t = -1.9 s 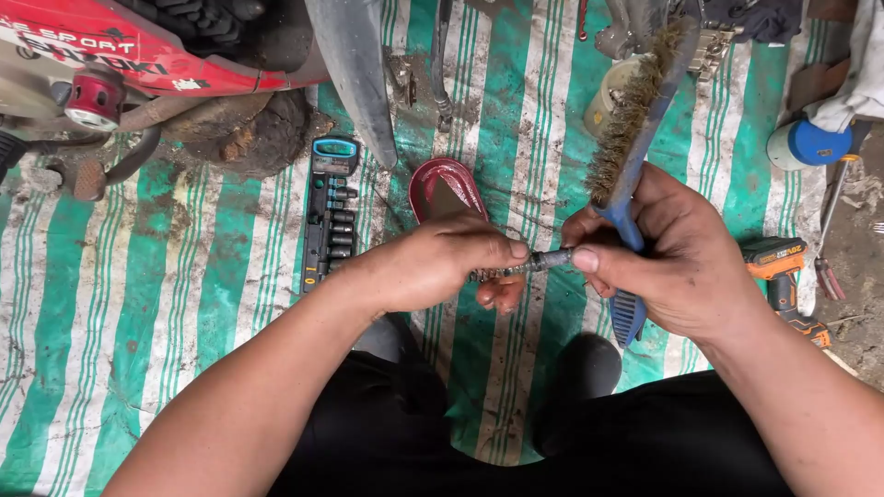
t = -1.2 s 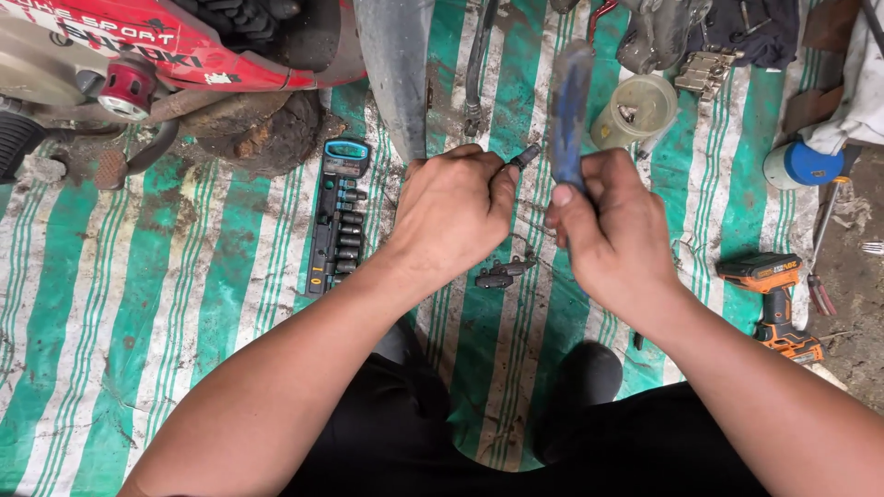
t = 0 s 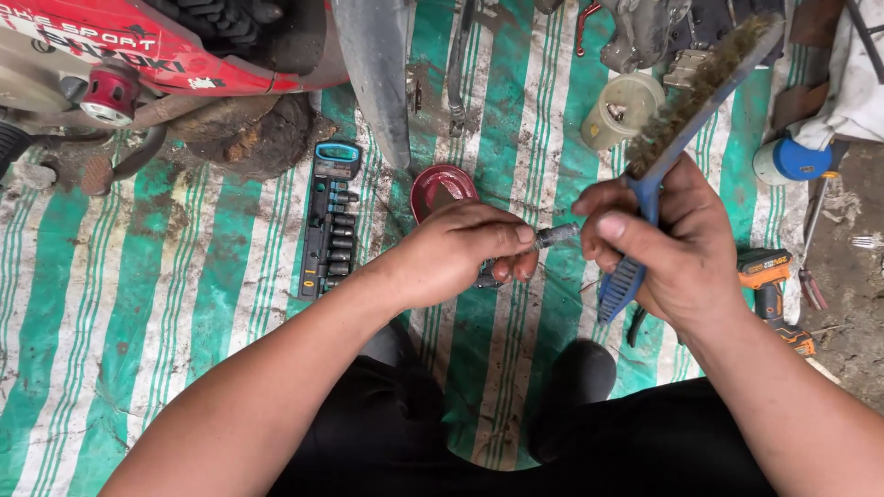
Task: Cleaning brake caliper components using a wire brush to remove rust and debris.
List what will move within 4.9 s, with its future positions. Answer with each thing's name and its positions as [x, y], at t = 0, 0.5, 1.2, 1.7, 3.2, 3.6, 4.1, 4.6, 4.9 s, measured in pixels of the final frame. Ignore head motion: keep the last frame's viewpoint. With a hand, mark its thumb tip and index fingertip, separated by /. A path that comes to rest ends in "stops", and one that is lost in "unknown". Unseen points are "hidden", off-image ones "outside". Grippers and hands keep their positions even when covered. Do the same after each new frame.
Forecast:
blue-handled wire brush: [655, 168] [644, 183] [650, 187] [652, 183] [649, 175] [652, 179] [642, 174] [595, 196] [595, 190]
metal brake piston with spring: [533, 242] [540, 257] [541, 260] [537, 255] [542, 244] [549, 251] [539, 227] [534, 184] [525, 178]
left hand: [533, 233]/[521, 277] [538, 243]/[548, 292] [531, 255]/[538, 286] [520, 247]/[536, 281] [517, 246]/[525, 262] [544, 261]/[536, 257] [539, 237]/[537, 243] [535, 195]/[531, 199] [528, 193]/[524, 182]
right hand: [605, 222]/[629, 178] [594, 243]/[612, 193] [600, 241]/[615, 202] [602, 236]/[621, 201] [606, 220]/[627, 197] [604, 224]/[636, 203] [605, 214]/[631, 196] [585, 242]/[597, 229] [583, 222]/[595, 198]

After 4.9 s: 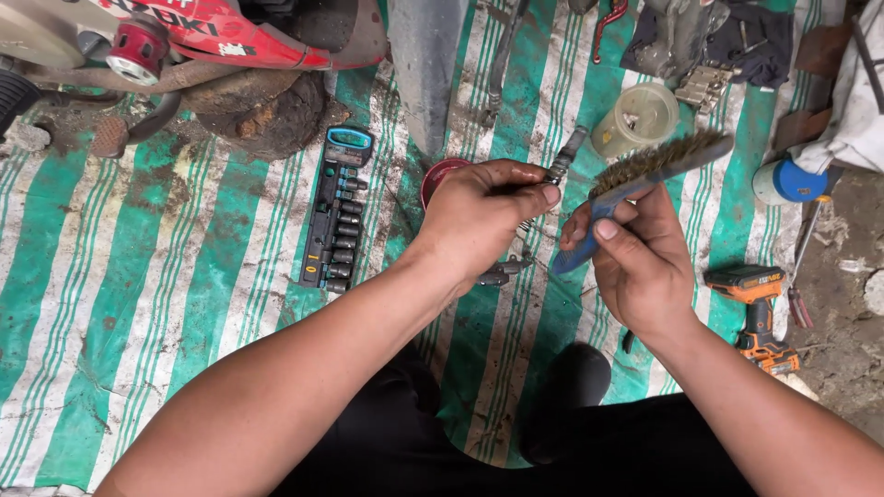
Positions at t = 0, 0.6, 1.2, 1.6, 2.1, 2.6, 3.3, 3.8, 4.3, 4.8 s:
blue-handled wire brush: [619, 193] [610, 199] [562, 176] [560, 172] [571, 180] [572, 175] [587, 172] [570, 184] [638, 187] [595, 175]
metal brake piston with spring: [551, 177] [558, 176] [531, 167] [534, 164] [531, 168] [534, 171] [539, 169] [536, 173] [554, 208] [530, 180]
left hand: [554, 191]/[548, 181] [561, 193]/[552, 177] [533, 181]/[528, 169] [536, 183]/[532, 171] [529, 181]/[528, 170] [533, 184]/[533, 174] [533, 179]/[539, 182] [531, 178]/[544, 186] [544, 209]/[554, 225] [524, 185]/[532, 196]
right hand: [605, 224]/[618, 202] [594, 206]/[598, 196] [555, 184]/[559, 177] [554, 189]/[554, 181] [563, 194]/[563, 188] [562, 192]/[570, 183] [575, 188]/[583, 182] [570, 204]/[570, 195] [594, 178]/[587, 169] [581, 194]/[573, 174]

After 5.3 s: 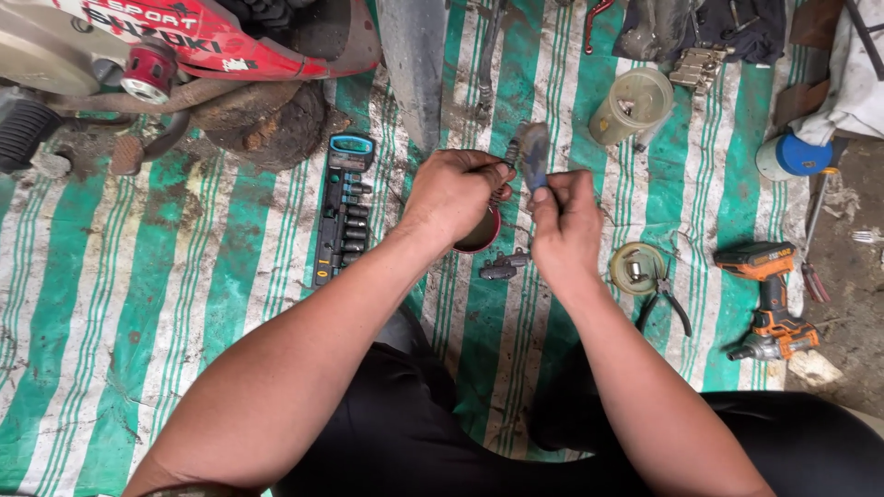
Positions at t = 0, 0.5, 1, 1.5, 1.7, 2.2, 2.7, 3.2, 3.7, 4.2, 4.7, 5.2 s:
blue-handled wire brush: [535, 166] [567, 153] [534, 165] [554, 160] [542, 167] [556, 158] [570, 152] [541, 169] [564, 159] [606, 156] [613, 157] [530, 164]
metal brake piston with spring: [507, 166] [513, 164] [509, 165] [516, 166] [515, 166] [517, 161] [516, 164] [514, 165] [515, 163] [517, 171] [536, 192] [507, 158]
left hand: [509, 174]/[515, 173] [507, 174]/[518, 174] [503, 172]/[513, 175] [507, 173]/[519, 181] [510, 174]/[519, 181] [511, 172]/[521, 176] [508, 174]/[517, 175] [508, 171]/[518, 175] [508, 169]/[523, 183] [505, 175]/[521, 187] [531, 197]/[537, 208] [505, 164]/[515, 168]
right hand: [543, 191]/[546, 184] [577, 177]/[578, 173] [548, 188]/[547, 183] [567, 184]/[561, 176] [559, 187]/[557, 180] [568, 186]/[562, 177] [581, 181]/[583, 176] [558, 191]/[555, 186] [578, 177]/[573, 169] [578, 162]/[586, 143] [569, 160]/[569, 159] [540, 183]/[535, 162]

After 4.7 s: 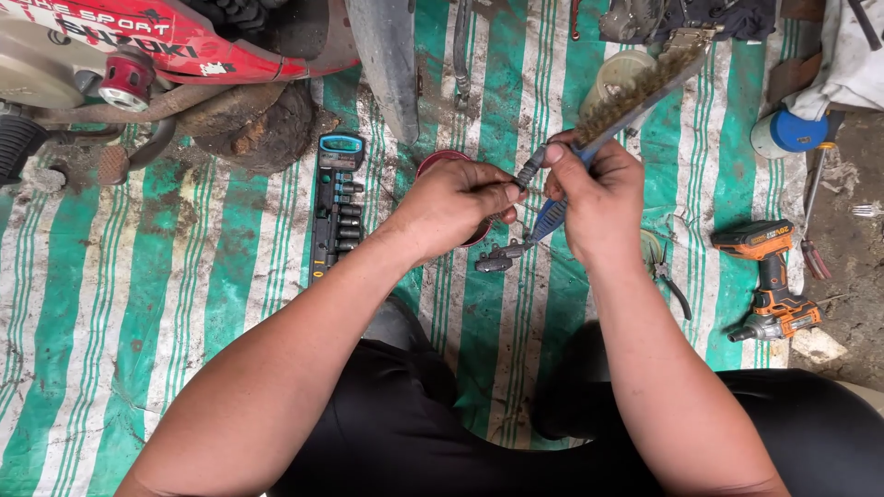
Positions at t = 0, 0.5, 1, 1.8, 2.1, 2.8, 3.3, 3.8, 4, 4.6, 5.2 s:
blue-handled wire brush: [597, 142] [513, 153] [530, 151] [601, 137] [613, 154] [540, 134] [517, 151] [543, 140] [516, 146] [623, 144] [635, 144]
metal brake piston with spring: [521, 181] [490, 148] [496, 150] [511, 164] [523, 190] [488, 141] [486, 140] [489, 141] [487, 144] [528, 188] [533, 183]
left hand: [515, 186]/[522, 197] [487, 154]/[499, 158] [491, 157]/[503, 164] [500, 168]/[515, 177] [517, 189]/[532, 202] [481, 144]/[498, 161] [478, 143]/[496, 157] [486, 144]/[503, 159] [483, 144]/[499, 160] [517, 182]/[535, 197] [527, 184]/[541, 197]
right hand: [552, 147]/[553, 146] [524, 172]/[517, 151] [532, 174]/[520, 160] [574, 144]/[572, 139] [566, 153]/[561, 141] [547, 168]/[536, 136] [527, 181]/[519, 158] [545, 171]/[536, 148] [530, 169]/[515, 146] [573, 156]/[566, 137] [579, 154]/[573, 145]

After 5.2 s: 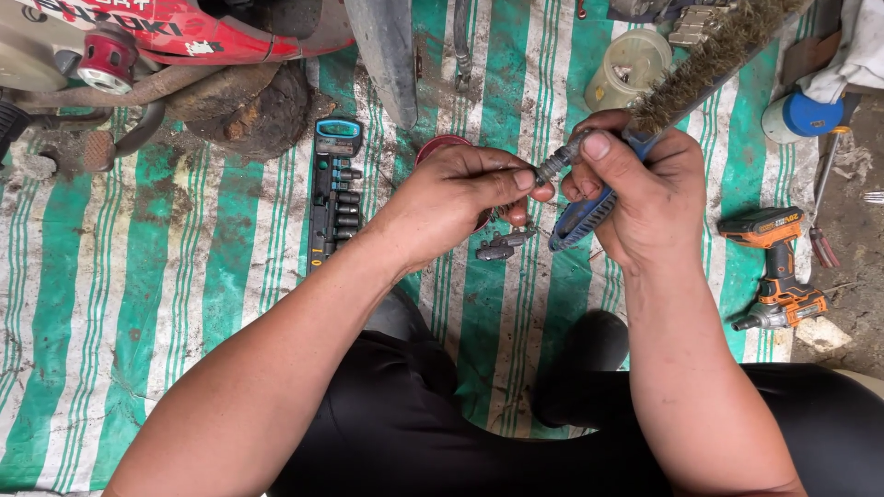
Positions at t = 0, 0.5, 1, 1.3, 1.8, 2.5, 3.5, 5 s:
blue-handled wire brush: [649, 134] [540, 137] [539, 156] [659, 127] [668, 128] [686, 131] [696, 167] [694, 129]
metal brake piston with spring: [539, 175] [499, 141] [488, 125] [529, 167] [550, 193] [556, 188] [546, 183] [553, 168]
left hand: [533, 177]/[548, 191] [488, 141]/[507, 164] [478, 127]/[497, 154] [517, 162]/[532, 193] [545, 185]/[556, 228] [547, 186]/[554, 213] [540, 189]/[545, 175] [541, 187]/[538, 163]
right hand: [588, 144]/[582, 134] [542, 170]/[531, 148] [529, 187]/[525, 174] [606, 141]/[592, 117] [607, 160]/[597, 150] [624, 164]/[617, 151] [601, 186]/[617, 170] [624, 150]/[633, 139]

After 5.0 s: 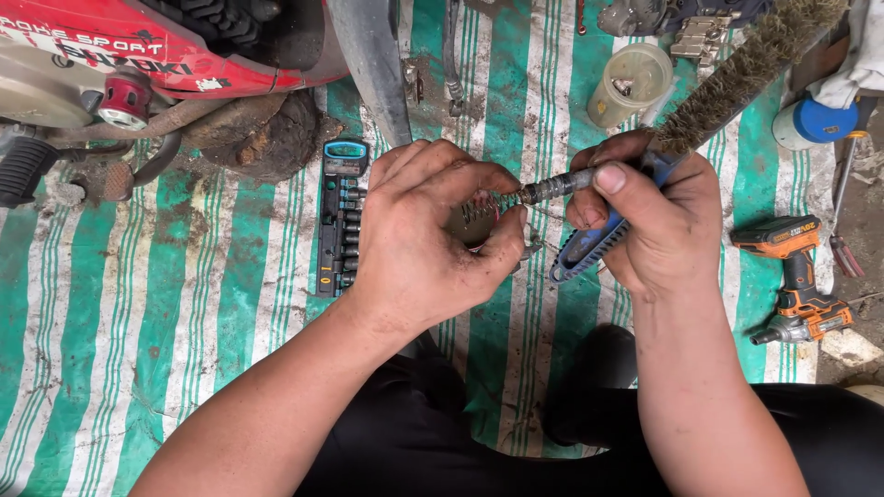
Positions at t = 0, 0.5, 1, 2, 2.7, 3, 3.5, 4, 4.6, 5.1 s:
blue-handled wire brush: [670, 152] [650, 150] [574, 162] [548, 146] [533, 158] [523, 162] [540, 155] [599, 148] [532, 156] [537, 150]
metal brake piston with spring: [530, 193] [529, 201] [475, 166] [492, 152] [491, 158] [488, 157] [498, 164] [508, 184] [490, 163] [486, 158]
left hand: [517, 214]/[513, 190] [521, 199]/[523, 206] [484, 168]/[490, 143] [474, 165]/[483, 162] [478, 163]/[491, 166] [476, 159]/[489, 169] [483, 161]/[498, 182] [490, 179]/[506, 200] [480, 165]/[487, 184] [474, 161]/[485, 173]
right hand: [602, 174]/[611, 162] [581, 173]/[579, 165] [525, 187]/[530, 179] [549, 180]/[537, 165] [533, 186]/[525, 164] [528, 191]/[518, 170] [540, 184]/[531, 157] [555, 157]/[552, 142] [531, 187]/[523, 185] [538, 183]/[525, 166]

